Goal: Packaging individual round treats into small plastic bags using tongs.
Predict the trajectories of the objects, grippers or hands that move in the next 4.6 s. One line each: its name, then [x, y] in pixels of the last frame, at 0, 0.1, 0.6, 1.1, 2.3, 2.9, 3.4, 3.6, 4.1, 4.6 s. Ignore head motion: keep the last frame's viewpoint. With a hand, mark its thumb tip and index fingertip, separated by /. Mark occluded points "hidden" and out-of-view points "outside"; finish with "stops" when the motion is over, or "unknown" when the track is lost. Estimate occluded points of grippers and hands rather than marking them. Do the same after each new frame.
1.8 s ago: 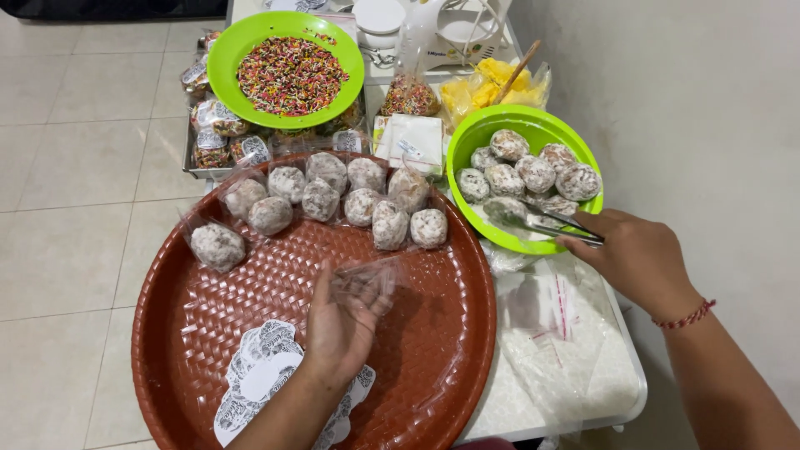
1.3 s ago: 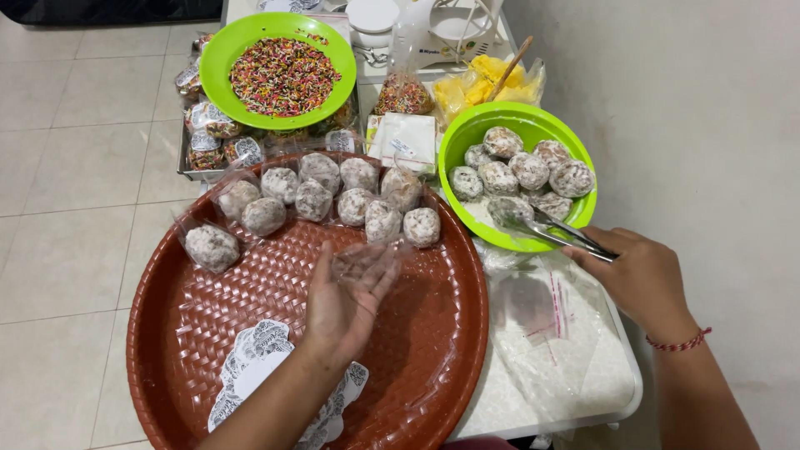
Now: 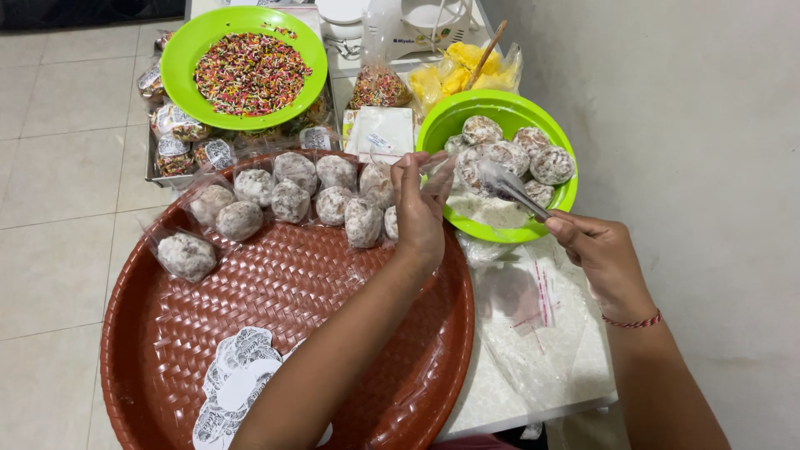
metal tongs: [522, 198] [522, 197] [534, 208] [543, 193] [549, 179] [555, 209] [541, 211] [537, 208] [539, 206] [532, 206]
powdered round treat: [478, 175] [477, 173] [476, 180] [480, 177] [469, 183] [380, 166] [158, 213] [149, 254] [145, 293] [149, 279]
small clear plastic bag: [435, 172] [435, 173] [451, 176] [469, 174] [472, 184] [382, 161] [146, 209] [140, 249] [140, 290] [144, 275]
left hand: [403, 157]/[421, 158] [407, 158]/[422, 157] [436, 174]/[441, 127] [452, 172]/[441, 142] [467, 184]/[456, 167] [369, 170]/[375, 165] [171, 225]/[150, 183] [161, 265]/[147, 239] [151, 299]/[135, 278] [153, 293]/[129, 258]
right hand: [550, 222]/[548, 210] [552, 222]/[547, 210] [558, 216]/[555, 235] [577, 207]/[569, 202] [588, 191]/[579, 178] [561, 218]/[567, 212] [547, 232]/[558, 211] [547, 235]/[559, 210] [547, 234]/[561, 208] [539, 236]/[556, 210]

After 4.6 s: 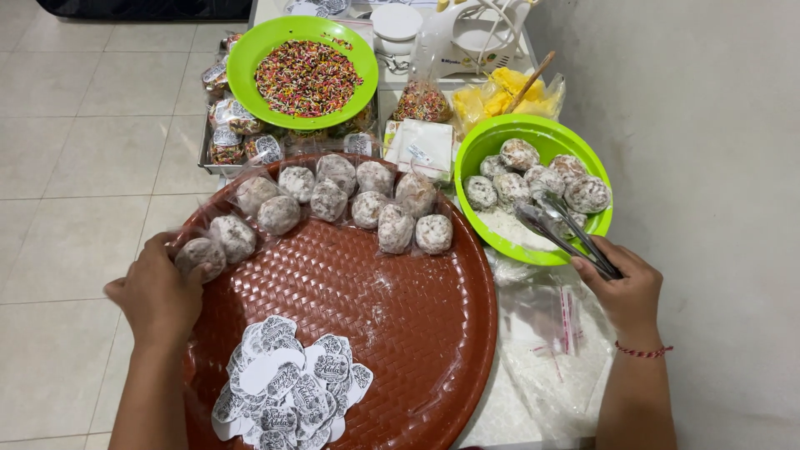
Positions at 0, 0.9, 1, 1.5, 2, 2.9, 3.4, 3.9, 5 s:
metal tongs: [570, 234] [573, 231] [571, 231] [568, 235] [570, 234] [587, 234] [583, 216] [552, 227] [559, 229]
clear pack of plastic bags: [558, 342] [558, 342] [558, 342] [558, 342] [558, 342] [558, 342] [558, 342] [558, 342] [536, 357]
left hand: [198, 273]/[181, 238] [246, 266]/[247, 259] [280, 271]/[281, 270] [327, 261]/[320, 268] [333, 281]/[331, 237] [321, 266]/[323, 253] [313, 266]/[312, 252] [312, 265]/[310, 248] [313, 269]/[302, 239]
right hand: [574, 264]/[594, 240] [570, 259]/[596, 238] [569, 259]/[594, 237] [566, 260]/[590, 237] [569, 262]/[591, 238] [597, 251]/[611, 239] [585, 239]/[606, 206] [570, 241]/[570, 212] [509, 331]/[523, 319]

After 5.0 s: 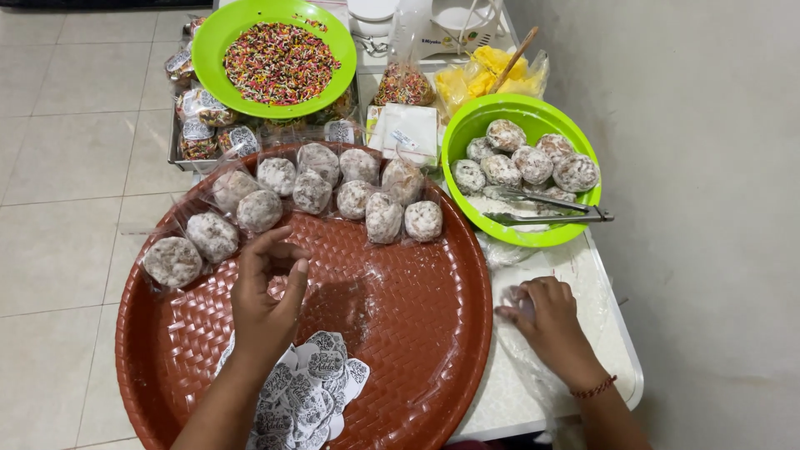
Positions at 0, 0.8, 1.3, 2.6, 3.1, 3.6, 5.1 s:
small clear plastic bag: hidden hidden hidden [524, 315] [531, 310] [567, 297] [403, 303]
clear pack of plastic bags: [531, 337] [532, 342] [532, 341] [535, 349] [539, 346] [544, 341] [510, 336]
left hand: [302, 264]/[288, 233] [305, 266]/[294, 235] [304, 266]/[293, 235] [306, 267]/[293, 237] [304, 267]/[294, 237] [308, 269]/[299, 238] [370, 304]/[377, 312]
right hand: [504, 314]/[517, 301] [502, 319]/[514, 308] [525, 306]/[520, 300] [535, 320]/[534, 315] [550, 313]/[542, 311] [604, 298]/[602, 285] [568, 307]/[553, 276]

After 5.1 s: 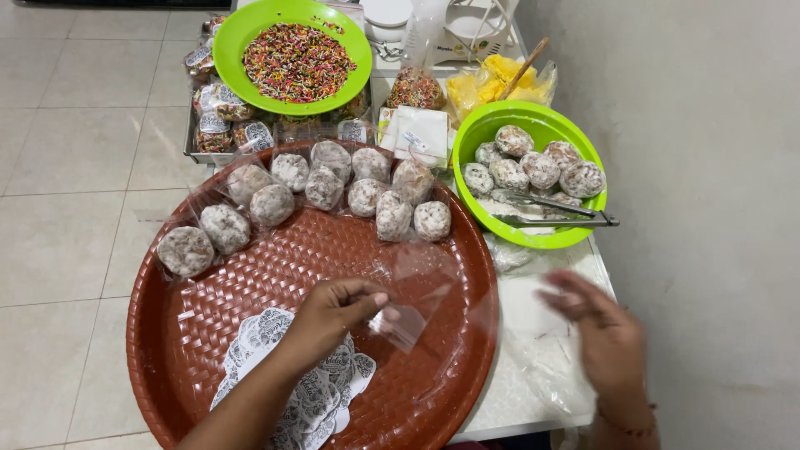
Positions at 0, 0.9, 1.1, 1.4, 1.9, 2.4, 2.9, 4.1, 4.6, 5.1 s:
small clear plastic bag: [412, 297] [378, 262] [378, 263] [392, 266] [385, 273] [388, 287] [399, 300] [400, 305] [403, 307] [407, 312]
left hand: [380, 297]/[386, 306] [360, 281]/[370, 265] [362, 284]/[367, 261] [377, 295]/[379, 258] [376, 293]/[371, 260] [371, 276]/[375, 259] [387, 302]/[385, 281] [397, 309]/[399, 301] [397, 311]/[393, 305] [404, 330]/[395, 317]
right hand: [574, 305]/[559, 276] [532, 324]/[521, 306] [500, 330]/[487, 308] [406, 337]/[400, 318] [404, 322]/[396, 296] [410, 320]/[404, 283] [429, 305]/[427, 293] [407, 323]/[404, 304] [409, 323]/[403, 305] [407, 334]/[399, 328]

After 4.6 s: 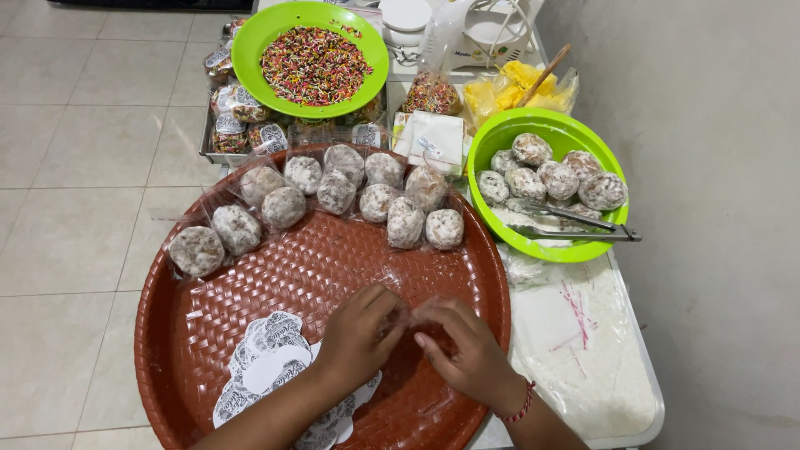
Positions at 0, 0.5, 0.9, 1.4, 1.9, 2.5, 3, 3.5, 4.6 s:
small clear plastic bag: [412, 318] [417, 323] [418, 323] [426, 327] [429, 328] [431, 328] [431, 305] [437, 313] [437, 329]
left hand: [406, 322]/[403, 316] [412, 341]/[404, 328] [407, 345]/[424, 297] [401, 355]/[431, 304] [399, 356]/[429, 296] [422, 347]/[432, 277] [390, 306]/[407, 290] [407, 316]/[421, 285] [418, 316]/[423, 300]
right hand: [418, 335]/[412, 317] [416, 347]/[407, 340] [411, 359]/[405, 346] [401, 389]/[393, 344] [402, 397]/[394, 363] [405, 375]/[399, 340] [437, 340]/[422, 310] [437, 345]/[416, 312] [406, 378]/[395, 319]

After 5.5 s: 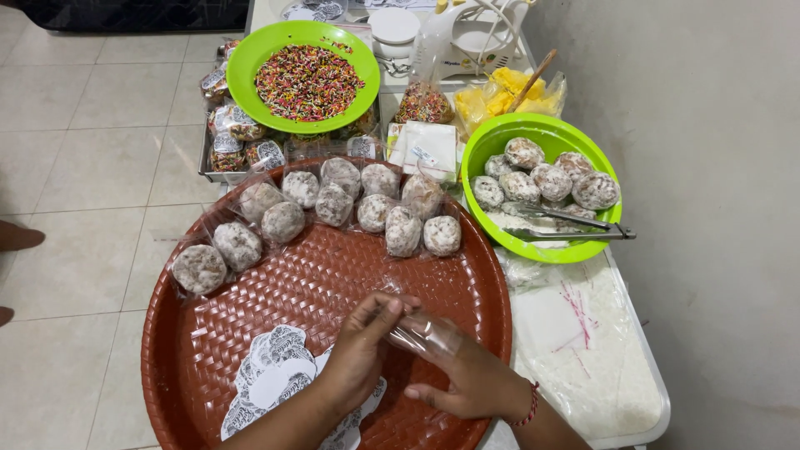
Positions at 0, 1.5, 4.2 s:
small clear plastic bag: [425, 335] [436, 329] [536, 353]
left hand: [396, 305]/[398, 312] [409, 322]/[408, 272] [497, 305]/[520, 315]
right hand: [406, 391]/[390, 335] [413, 364]/[398, 324] unknown

